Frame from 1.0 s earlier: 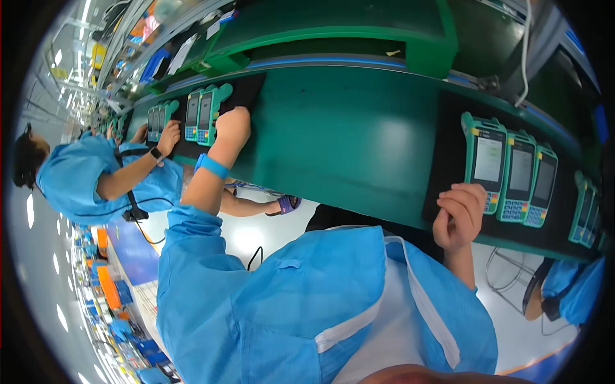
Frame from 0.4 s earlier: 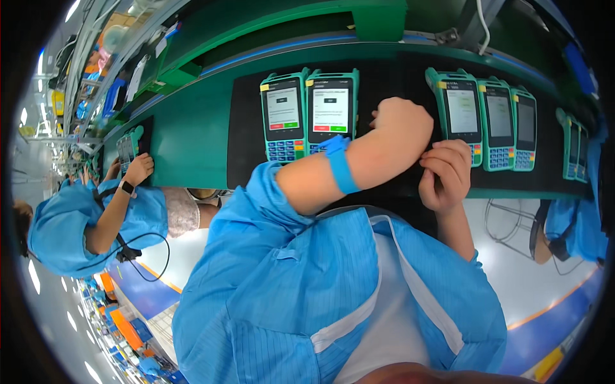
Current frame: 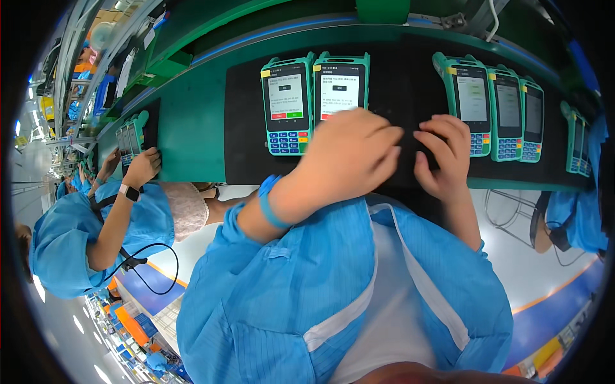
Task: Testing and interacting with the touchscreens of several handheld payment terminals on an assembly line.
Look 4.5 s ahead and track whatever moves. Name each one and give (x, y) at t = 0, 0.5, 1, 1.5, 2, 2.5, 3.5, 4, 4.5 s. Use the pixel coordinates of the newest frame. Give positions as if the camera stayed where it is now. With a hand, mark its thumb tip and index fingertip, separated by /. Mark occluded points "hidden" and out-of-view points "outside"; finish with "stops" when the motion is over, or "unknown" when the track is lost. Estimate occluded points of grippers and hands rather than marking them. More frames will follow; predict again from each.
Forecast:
black tray with two green payment terminals: (317, 113) (317, 113) (317, 113) (311, 119) (303, 107) (318, 113) stops
black tray with three green payment terminals: (137, 140) (137, 140) (137, 140) (137, 140) (137, 140) (149, 148) (178, 134) stops
left hand: (389, 151)/(400, 136) (294, 146)/(294, 122) (244, 121)/(224, 109) (208, 115)/(224, 116) (209, 105)/(219, 108) (215, 125)/(208, 119) (216, 139)/(217, 130) (195, 148)/(187, 135) (175, 143)/(168, 134)
right hand: (421, 154)/(420, 135) (368, 153)/(356, 115) (385, 139)/(384, 97) (375, 150)/(373, 98) (371, 157)/(384, 103) (406, 135)/(405, 95) (403, 135)/(402, 99) (407, 131)/(405, 96) (407, 129)/(406, 94)

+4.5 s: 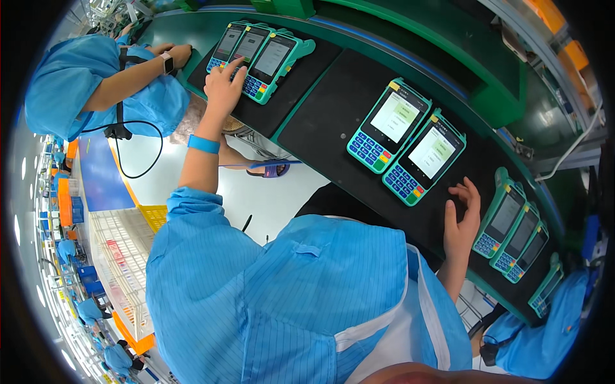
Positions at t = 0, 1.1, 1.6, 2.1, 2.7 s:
left hand: (243, 71)/(243, 59) (225, 43)/(230, 35) (240, 52)/(249, 40) (255, 59)/(268, 48) (295, 88)/(301, 79)

